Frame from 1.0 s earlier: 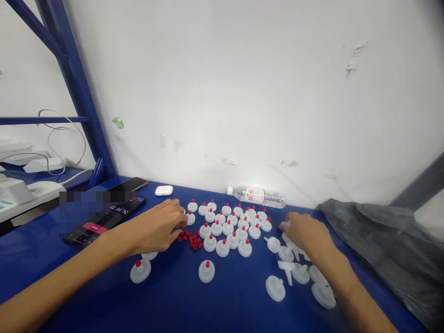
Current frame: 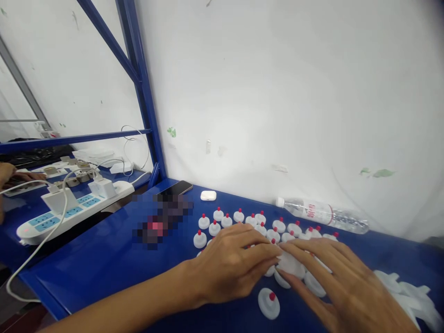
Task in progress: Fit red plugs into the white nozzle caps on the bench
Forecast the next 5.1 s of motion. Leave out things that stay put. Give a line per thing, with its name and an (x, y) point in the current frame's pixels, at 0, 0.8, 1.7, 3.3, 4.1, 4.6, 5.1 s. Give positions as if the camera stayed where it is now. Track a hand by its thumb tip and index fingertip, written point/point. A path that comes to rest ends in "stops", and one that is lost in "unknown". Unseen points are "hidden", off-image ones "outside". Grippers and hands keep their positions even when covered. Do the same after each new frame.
white nozzle cap: (290, 264) (285, 267) (353, 244) (367, 251) stops
white nozzle cap: (383, 277) (383, 277) (383, 277) (312, 258) (306, 268) (305, 270) (314, 280)
small red plug: hidden (270, 257) hidden (387, 246) stops
small red plug: hidden hidden hidden hidden (289, 254) (297, 262) (287, 263)
left hand: (279, 262)/(286, 257) (257, 256)/(274, 271) (233, 237)/(237, 238) (239, 232)/(241, 241) (276, 248)/(275, 256) (278, 250)/(280, 255) (260, 254)/(269, 271)
right hand: (294, 269)/(280, 249) (290, 278)/(278, 250) (360, 235)/(362, 242) (300, 261)/(287, 236) (296, 272)/(289, 255) (289, 266)/(284, 250) (294, 277)/(287, 272)

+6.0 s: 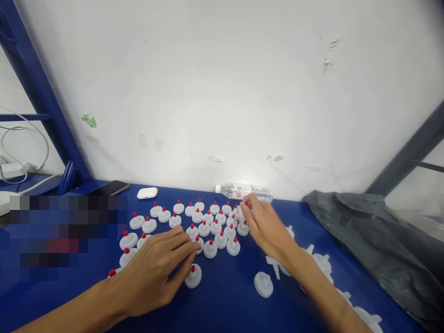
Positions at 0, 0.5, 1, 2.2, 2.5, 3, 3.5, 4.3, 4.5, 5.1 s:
white nozzle cap: (246, 207) (242, 213) (270, 220) hidden hidden (267, 224) stops
white nozzle cap: (260, 239) (260, 239) (260, 239) (262, 239) (252, 215) (212, 246) (208, 247) (260, 220) (260, 232) (255, 233)
small red plug: (242, 203) (239, 208) (267, 214) hidden hidden (272, 218) stops
small red plug: hidden hidden hidden hidden hidden (199, 239) (192, 248) (247, 219) (257, 224) (259, 227)
right hand: (244, 205)/(243, 211) (242, 208)/(241, 215) (267, 213)/(269, 217) (254, 242)/(255, 234) (252, 218)/(246, 212) (205, 254)/(202, 244) (201, 253)/(198, 256) (249, 217)/(247, 218) (254, 225)/(254, 228) (281, 252)/(273, 245)

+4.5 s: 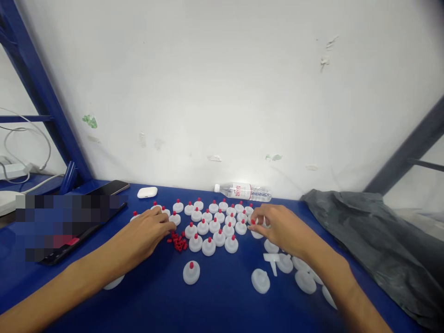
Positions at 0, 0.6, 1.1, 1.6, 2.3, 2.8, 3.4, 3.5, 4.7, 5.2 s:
white nozzle cap: (271, 246) (271, 246) (246, 214) (211, 241) (204, 246) (202, 249) (256, 213) (258, 217) (245, 242) (245, 242)
white nozzle cap: (271, 260) (272, 257) (269, 255) (269, 255) (269, 255) (269, 255) (269, 255) (269, 255) (254, 217) (207, 241)
small red plug: hidden hidden hidden hidden (188, 244) (188, 246) (249, 208) (252, 213) (247, 235) (247, 235)
left hand: (165, 228)/(172, 236) (170, 227)/(168, 231) (172, 223)/(177, 226) (185, 241)/(199, 234) (180, 241)/(193, 248) (181, 243)/(192, 251) (170, 232)/(175, 232) (170, 237)/(172, 235) (180, 231)/(191, 230) unknown
right hand: (252, 223)/(252, 226) (279, 249)/(271, 243) (247, 218)/(242, 210) (206, 249)/(203, 234) (194, 258)/(193, 235) (190, 262)/(189, 237) (251, 209)/(252, 210) (251, 215)/(252, 218) (252, 216)/(248, 211) (200, 256)/(208, 242)

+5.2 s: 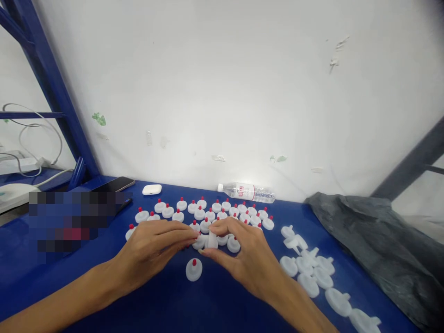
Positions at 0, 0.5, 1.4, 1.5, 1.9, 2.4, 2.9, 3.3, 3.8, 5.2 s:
white nozzle cap: (212, 239) (209, 244) (275, 214) (272, 222) (269, 232) stops
white nozzle cap: (287, 231) (287, 231) hidden hidden hidden (286, 230) (256, 204) (213, 240) (209, 242) (204, 249)
small red plug: hidden (193, 242) (268, 208) (270, 216) (272, 226) stops
right hand: (203, 254)/(212, 240) (194, 261)/(204, 249) (270, 209)/(271, 212) (273, 217)/(273, 220) (279, 222)/(275, 223) (286, 229)/(288, 228) (254, 207)/(251, 196) (209, 244)/(205, 230) (202, 252)/(202, 227) (200, 260)/(191, 234)

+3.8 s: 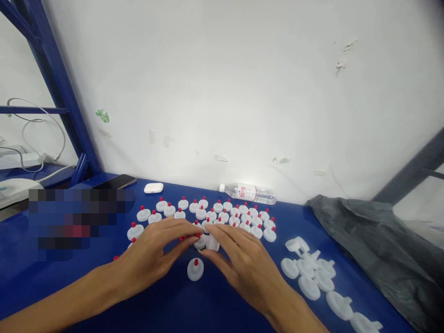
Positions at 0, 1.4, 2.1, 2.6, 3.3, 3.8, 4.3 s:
white nozzle cap: (212, 241) (207, 251) (197, 268) (232, 228) (286, 211) (277, 222) (277, 222)
small red plug: (198, 235) hidden (182, 269) (220, 224) (281, 204) (280, 210) (279, 217)
right hand: (205, 252)/(204, 227) (203, 260)/(196, 233) (194, 271)/(187, 246) (233, 224)/(225, 219) (279, 206)/(282, 207) (280, 209)/(285, 213) (287, 240)/(291, 234)

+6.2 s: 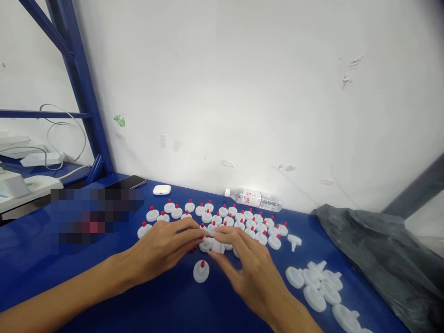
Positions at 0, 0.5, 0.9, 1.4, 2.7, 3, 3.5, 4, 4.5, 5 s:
white nozzle cap: (218, 245) (216, 246) (212, 250) (214, 251) (300, 228) (293, 231) (289, 229) (289, 229) hidden hidden
white nozzle cap: (295, 240) (295, 240) (295, 240) (295, 240) (295, 240) (295, 240) (295, 240) (290, 239) (290, 227) (290, 224)
small red plug: (205, 238) (203, 239) (200, 248) hidden (297, 224) (296, 225) hidden hidden hidden hidden
left hand: (195, 240)/(208, 237) (199, 242)/(209, 235) (192, 244)/(199, 255) (197, 244)/(200, 259) (185, 226)/(196, 229) (184, 231)/(192, 235) (183, 230)/(193, 234) (183, 232)/(188, 238) (175, 231)/(184, 237) (179, 234)/(186, 238)
right hand: (213, 250)/(211, 239) (213, 255)/(212, 245) (209, 258)/(207, 248) (212, 256)/(203, 244) (293, 224)/(301, 227) (292, 225)/(300, 230) (298, 222)/(302, 229) (287, 238)/(291, 239) (288, 223)/(293, 230) (286, 219)/(291, 226)

